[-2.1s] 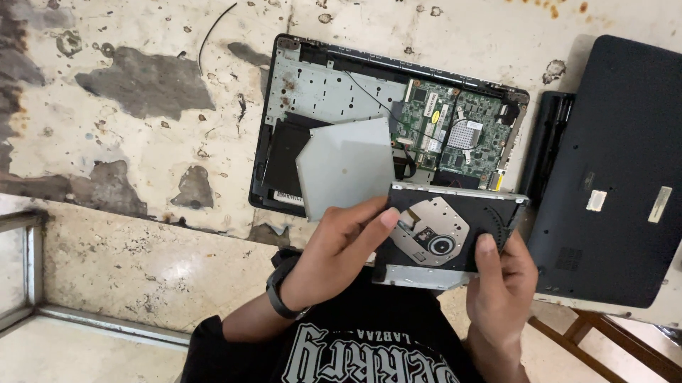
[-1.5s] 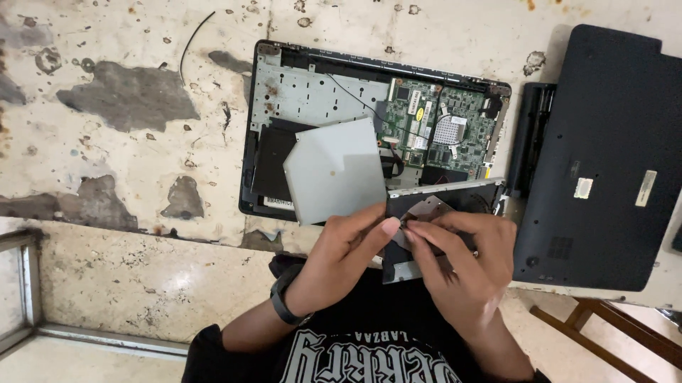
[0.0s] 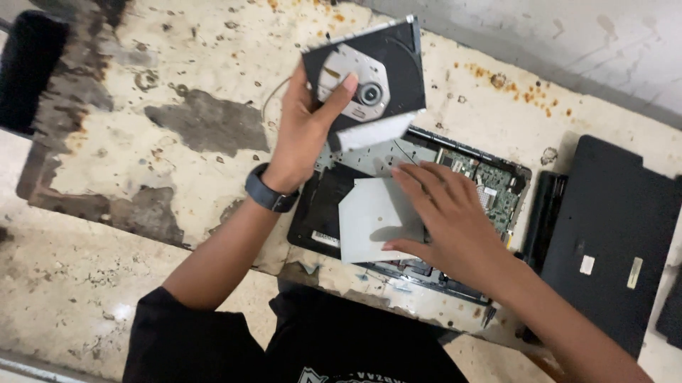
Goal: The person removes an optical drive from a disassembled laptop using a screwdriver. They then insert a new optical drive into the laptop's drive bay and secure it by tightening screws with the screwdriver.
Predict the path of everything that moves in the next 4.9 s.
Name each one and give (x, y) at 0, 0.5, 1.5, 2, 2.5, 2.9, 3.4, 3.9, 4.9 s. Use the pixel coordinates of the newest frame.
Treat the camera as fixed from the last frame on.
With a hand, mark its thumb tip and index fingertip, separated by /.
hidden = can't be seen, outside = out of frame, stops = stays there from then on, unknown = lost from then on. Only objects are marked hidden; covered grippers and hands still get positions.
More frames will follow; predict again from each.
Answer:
black optical drive: (365, 82) (372, 94) (419, 142) (434, 174) (445, 184) (458, 163) (459, 192) (446, 201) (451, 228)
grey metal cover plate: (378, 220) (398, 247) (584, 298) (564, 226) (515, 207) (463, 218) (454, 206) (441, 208) (435, 236)
left hand: (350, 82)/(346, 56) (351, 84)/(340, 84) (394, 128)/(403, 115) (414, 161)/(422, 154) (420, 205)/(444, 173) (425, 215)/(445, 189) (430, 202)/(453, 175) (420, 192)/(428, 164) (421, 217)/(426, 199)
right hand: (389, 248)/(398, 172) (441, 255)/(437, 239) (601, 346)/(594, 341) (661, 211)/(633, 226) (560, 211)/(551, 182) (500, 217)/(517, 201) (488, 205)/(517, 188) (476, 200)/(504, 189) (506, 220)/(495, 226)

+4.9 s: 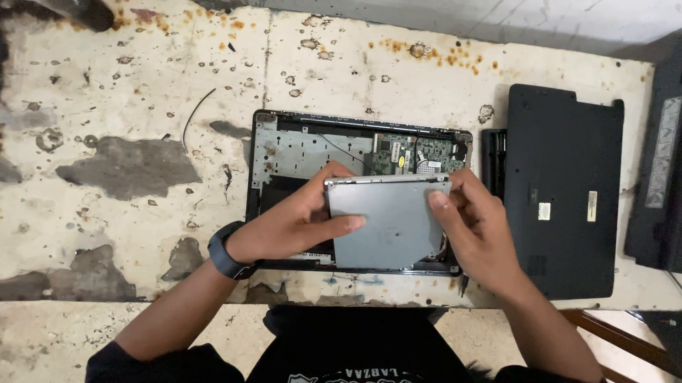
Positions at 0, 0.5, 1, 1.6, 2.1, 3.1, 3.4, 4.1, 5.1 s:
black optical drive: (388, 218) (392, 204) (405, 203) (410, 224) (405, 231) (395, 180) (405, 177) (399, 177) (367, 170)
grey metal cover plate: (387, 224) (403, 213) (414, 209) (411, 230) (407, 236) (397, 187) (405, 185) (393, 245) (423, 188)
left hand: (352, 216)/(356, 196) (358, 211)/(382, 176) (358, 214)/(387, 179) (364, 229)/(398, 206) (368, 231)/(396, 215) (349, 189)/(368, 157) (360, 191)/(374, 142) (337, 187)/(348, 147) (334, 187)/(345, 146)
right hand: (441, 196)/(434, 204) (445, 210)/(454, 184) (449, 215)/(479, 205) (438, 232)/(478, 237) (421, 240)/(447, 232) (431, 205)/(453, 199) (433, 197)/(474, 167) (441, 265)/(478, 258) (462, 204)/(492, 188)

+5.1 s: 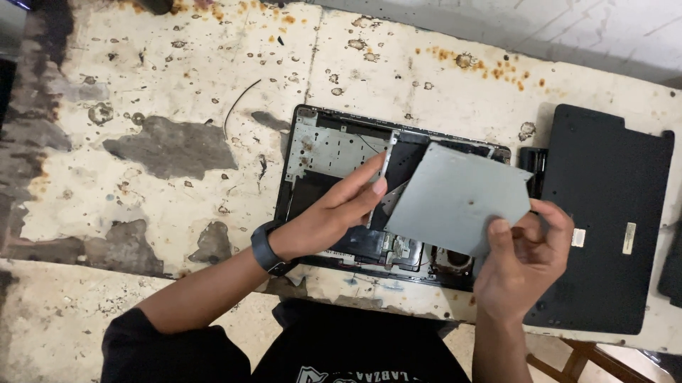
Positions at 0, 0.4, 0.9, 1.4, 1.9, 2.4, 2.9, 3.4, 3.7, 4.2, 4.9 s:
black optical drive: (410, 176) (437, 192) (436, 192) (436, 195) (437, 189) (437, 189) (438, 189) (437, 188) (437, 189) (415, 178) (418, 177)
grey metal cover plate: (460, 200) (443, 201) (441, 199) (441, 200) (442, 193) (443, 194) (443, 194) (442, 193) (443, 194) (477, 193) (500, 197)
left hand: (379, 189)/(387, 150) (384, 198)/(394, 157) (383, 197)/(392, 159) (384, 203)/(396, 163) (390, 200)/(404, 154) (389, 204)/(399, 159) (385, 202)/(392, 164) (375, 190)/(392, 162) (374, 189)/(393, 162) (379, 193)/(388, 154) (374, 182)/(379, 148)
right hand: (501, 220)/(534, 207) (485, 215)/(512, 202) (484, 214)/(507, 198) (482, 210)/(507, 198) (475, 201)/(500, 193) (478, 202)/(502, 193) (479, 200)/(505, 195) (478, 199)/(502, 194) (480, 200)/(505, 195) (518, 220)/(547, 210) (490, 238)/(542, 216)

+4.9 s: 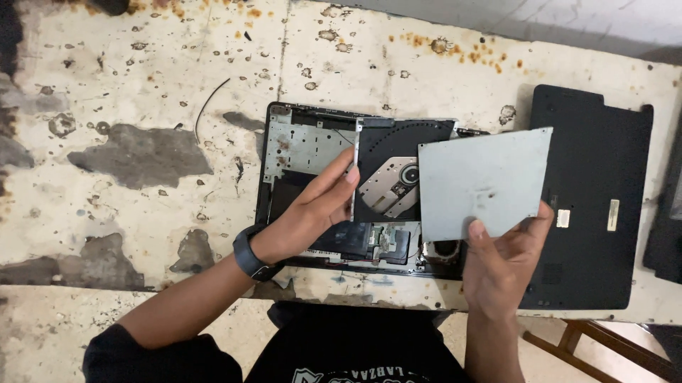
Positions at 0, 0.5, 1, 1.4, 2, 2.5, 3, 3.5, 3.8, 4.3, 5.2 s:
black optical drive: (396, 170) (393, 160) (405, 169) (405, 170) (406, 171) (379, 150) (398, 163) (377, 168) (368, 172) (357, 180) (370, 143)
grey metal cover plate: (482, 185) (472, 191) (449, 226) (444, 221) (440, 225) (431, 188) (416, 221) (438, 176) (433, 162) (417, 172) (413, 194)
left hand: (351, 179)/(357, 142) (338, 169)/(345, 139) (350, 176)/(352, 141) (355, 184)/(358, 142) (388, 229)/(388, 150) (373, 198)/(364, 130) (369, 193)/(367, 133) (344, 175)/(337, 137) (347, 174)/(351, 141) (348, 172)/(353, 123) (357, 180)/(354, 128)
right hand: (474, 228)/(525, 202) (458, 227)/(506, 206) (483, 214)/(510, 194) (470, 205)/(490, 183) (453, 202)/(466, 172) (462, 220)/(473, 207) (470, 220)/(480, 215) (470, 212)/(502, 165) (429, 224)/(449, 162) (462, 217)/(432, 185) (450, 239)/(488, 198)

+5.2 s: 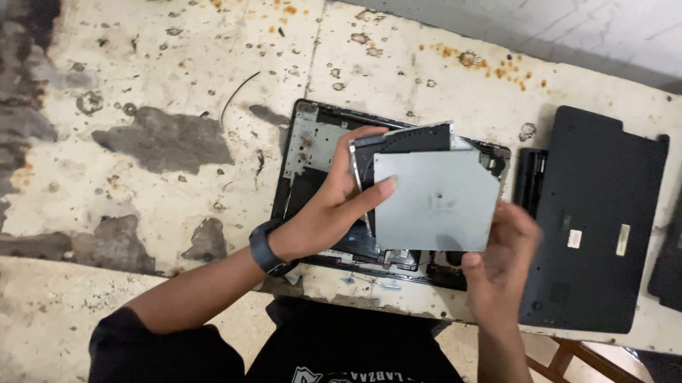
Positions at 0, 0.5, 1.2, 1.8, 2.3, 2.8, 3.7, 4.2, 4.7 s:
black optical drive: (403, 147) (407, 161) (413, 192) (414, 188) (428, 202) (435, 204) (433, 213) (443, 203) (452, 189)
grey metal cover plate: (437, 201) (449, 208) (432, 196) (425, 193) (431, 207) (437, 223) (434, 230) (442, 213) (453, 190)
left hand: (388, 182)/(387, 131) (384, 181)/(394, 142) (387, 194)/(398, 146) (383, 185)/(399, 141) (391, 192)/(413, 157) (403, 213)/(416, 197) (404, 224)/(418, 202) (399, 208)/(382, 203) (400, 201)/(413, 201)
right hand: (468, 249)/(509, 212) (490, 230)/(501, 219) (477, 213)/(483, 203) (467, 211)/(483, 201) (483, 216)/(477, 192) (483, 230)/(477, 221) (476, 229)/(468, 227) (475, 224)/(464, 224) (468, 224)/(428, 253)

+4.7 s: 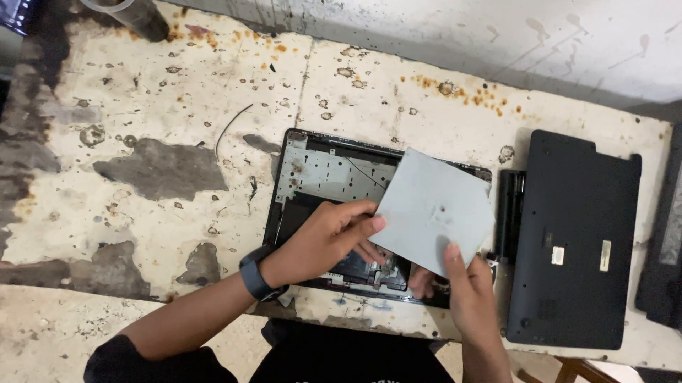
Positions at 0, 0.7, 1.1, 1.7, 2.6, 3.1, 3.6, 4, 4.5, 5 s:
black optical drive: (433, 211) (440, 214) (445, 217) (474, 312) (466, 288) (457, 283) (465, 295) (467, 303) (464, 300) (442, 273)
grey metal cover plate: (434, 212) (442, 215) (445, 226) (475, 319) (462, 301) (451, 297) (464, 305) (468, 313) (460, 310) (441, 283)
left hand: (383, 224)/(397, 222) (391, 242)/(406, 221) (389, 233)/(395, 218) (446, 324)/(461, 304) (422, 289)/(425, 268) (421, 280)/(436, 256) (431, 297)/(444, 268) (440, 310)/(450, 287) (432, 306)/(445, 276) (410, 280)/(412, 237)
right hand: (450, 243)/(415, 272) (447, 248)/(436, 241) (437, 253)/(424, 228) (482, 314)/(490, 302) (487, 300)/(492, 290) (481, 285)/(478, 277) (486, 306)/(490, 296) (480, 311)/(493, 301) (470, 302)/(491, 299) (462, 281)/(463, 276)

